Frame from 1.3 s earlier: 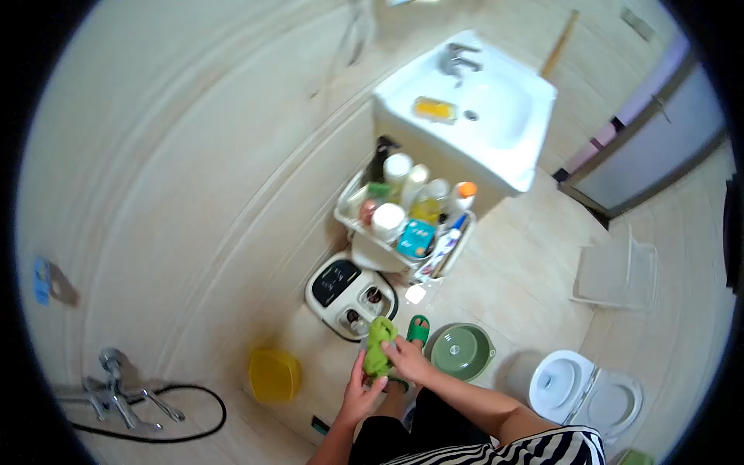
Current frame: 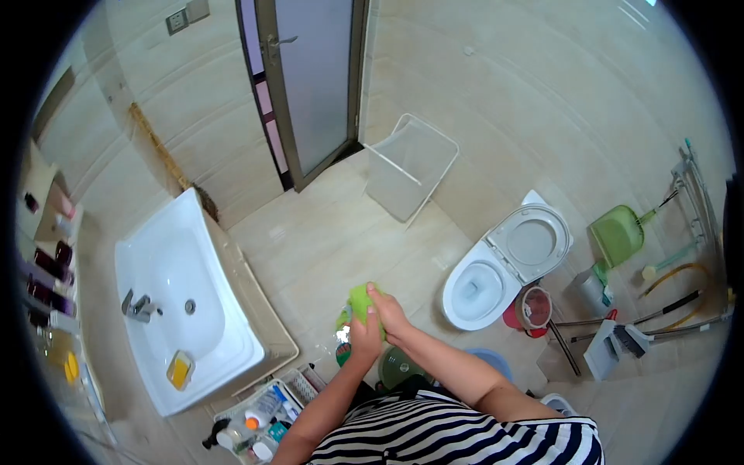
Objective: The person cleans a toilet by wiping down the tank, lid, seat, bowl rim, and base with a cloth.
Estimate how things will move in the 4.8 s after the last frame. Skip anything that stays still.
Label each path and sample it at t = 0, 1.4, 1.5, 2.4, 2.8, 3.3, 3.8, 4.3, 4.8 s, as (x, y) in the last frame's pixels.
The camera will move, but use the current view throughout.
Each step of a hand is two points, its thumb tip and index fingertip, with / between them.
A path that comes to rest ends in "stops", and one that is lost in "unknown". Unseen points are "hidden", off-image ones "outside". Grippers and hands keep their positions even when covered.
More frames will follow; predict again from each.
green cleaning cloth: (358, 305) (474, 179) (475, 187) (572, 218) (540, 238) (476, 309) (488, 308) (552, 231) (548, 211)
white toilet lid: (535, 238) (535, 238) (535, 238) (532, 233) (520, 257) (479, 292) (481, 288) (495, 279) (495, 279)
left hand: (371, 304)/(369, 290) (476, 167)/(480, 177) (479, 173)/(482, 180) (529, 206)/(534, 203) (509, 237)/(527, 237) (487, 248)/(495, 255) (511, 218)/(520, 218) (524, 203)/(531, 201) (509, 197)/(516, 196)
right hand: (370, 283)/(358, 295) (481, 174)/(476, 181) (488, 184)/(486, 188) (566, 214)/(573, 222) (533, 233)/(544, 239) (474, 306)/(477, 314) (487, 306)/(490, 311) (545, 228)/(553, 225) (537, 206)/(546, 201)

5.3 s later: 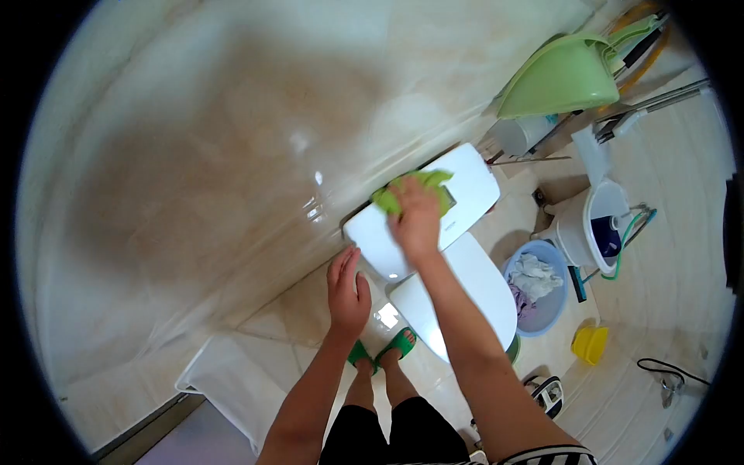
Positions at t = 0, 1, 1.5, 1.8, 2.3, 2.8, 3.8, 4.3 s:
green cleaning cloth: (413, 195) (476, 164) (466, 164) (473, 186) (486, 194) (483, 218) (393, 276) (461, 225)
left hand: (359, 274)/(357, 248) (392, 219)/(399, 200) (394, 219)/(403, 201) (392, 224)/(402, 200) (389, 221)/(400, 200) (385, 225)/(401, 201) (387, 227)/(406, 204) (390, 229)/(406, 205)
right hand: (395, 210)/(392, 184) (460, 172)/(469, 150) (449, 180)/(454, 153) (454, 197)/(466, 171) (476, 203)/(495, 181) (482, 212)/(470, 208) (400, 270)/(392, 267) (465, 220)/(453, 215)

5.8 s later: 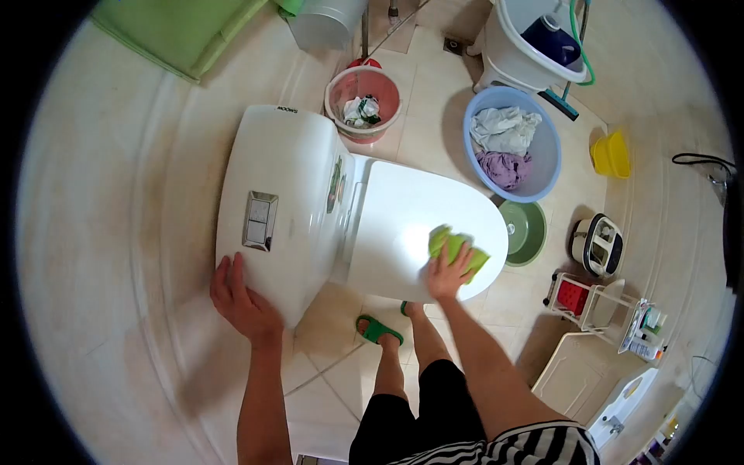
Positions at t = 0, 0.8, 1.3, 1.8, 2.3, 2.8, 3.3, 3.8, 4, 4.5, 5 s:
green cleaning cloth: (457, 251) (424, 226) (478, 234) (395, 280) (465, 282) (342, 287) (424, 284) (351, 366) (351, 361) (291, 306) (312, 281)
left hand: (241, 285)/(234, 252) (242, 286)/(235, 251) (240, 287)/(236, 253) (242, 286)/(237, 252) (242, 285)/(238, 254) (240, 283)/(235, 261) (358, 355)/(341, 344) (341, 363)/(346, 355) (335, 358)/(340, 349) (298, 315)/(288, 300) (329, 280)/(311, 276)
right hand: (431, 258)/(445, 236) (418, 228)/(426, 206) (455, 248)/(460, 225) (388, 304)/(373, 287) (449, 276)/(471, 277) (345, 298)/(362, 272) (423, 298)/(418, 278) (373, 369)/(364, 350) (413, 323)/(411, 306) (426, 280)/(420, 262) (423, 290)/(420, 270)

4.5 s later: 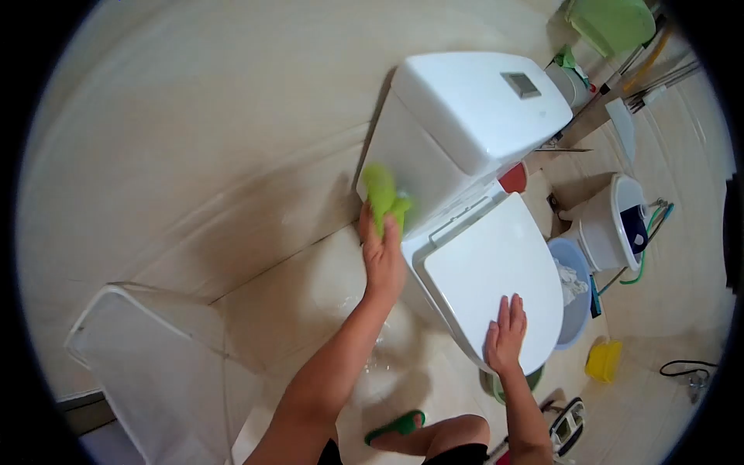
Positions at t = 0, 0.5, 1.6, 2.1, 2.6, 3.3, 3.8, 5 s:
green cleaning cloth: (385, 199) (401, 218) (442, 164) (417, 112) (411, 124) (421, 107) (382, 91) (363, 208)
left hand: (389, 212)/(381, 194) (415, 237)/(410, 210) (482, 186)/(466, 141) (456, 137)/(433, 91) (432, 150)/(420, 118) (441, 128)/(435, 100) (402, 94)/(396, 70) (360, 202)/(366, 189)
right hand: (495, 323)/(507, 296) (485, 331)/(501, 304) (486, 333)/(500, 310) (486, 334)/(499, 312) stops

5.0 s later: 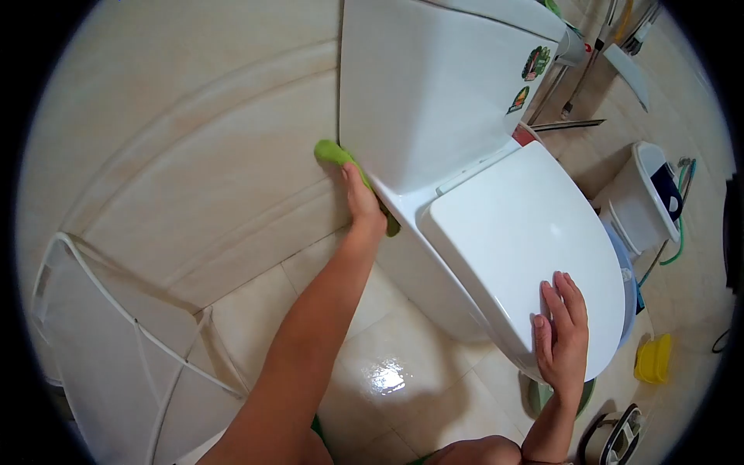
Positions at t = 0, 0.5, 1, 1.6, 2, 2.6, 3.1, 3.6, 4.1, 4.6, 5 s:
green cleaning cloth: (351, 174) (397, 241) (429, 272) (445, 310) (437, 306) (394, 279) (401, 283) (456, 346) hidden hidden hidden
left hand: (343, 161)/(354, 155) (376, 209)/(388, 213) (429, 244)/(448, 248) (431, 287)/(450, 300) (362, 267)/(374, 281) (326, 263)/(338, 270) (344, 266)/(354, 273) (346, 271)/(355, 275) (427, 259)/(429, 271) (459, 336)/(464, 327) (520, 326)/(526, 307)
right hand: (542, 316)/(548, 286) (542, 311)/(546, 283) (543, 313)/(548, 284) (432, 371)/(422, 348) (452, 321)/(445, 300) (395, 285)/(385, 269) (398, 285)/(389, 268) (461, 349)/(450, 332) (509, 346)/(507, 332) unknown

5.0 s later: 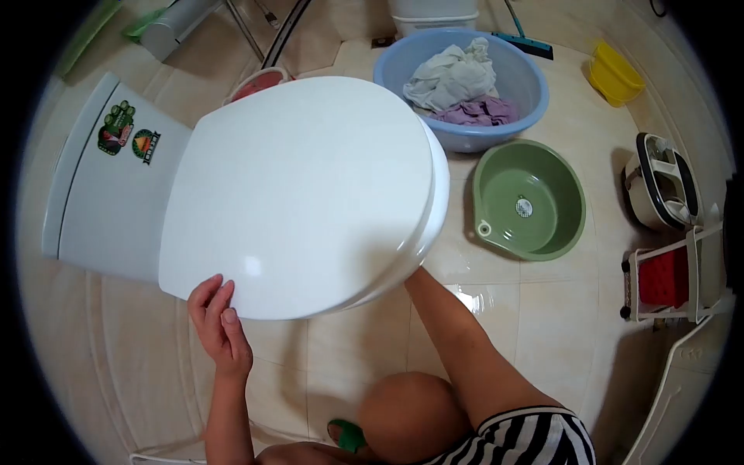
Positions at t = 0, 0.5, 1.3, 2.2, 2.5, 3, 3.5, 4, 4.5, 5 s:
green cleaning cloth: hidden (440, 258) (429, 187) (356, 88) (440, 123) (437, 97) (467, 56) (298, 214) (184, 285) (176, 220)
white toilet lid: (300, 195) (300, 195) (300, 195) (300, 195) (300, 195) (275, 189) (242, 160) (90, 126) (80, 178) (72, 187)
left hand: (228, 307)/(228, 282) (235, 310)/(231, 281) (240, 307)/(234, 280) (239, 319)/(227, 306) (261, 323)/(229, 297) (283, 325)/(247, 262) (196, 315)/(194, 324) (54, 270)/(30, 252) (53, 265)/(32, 255) (164, 287)/(145, 272)

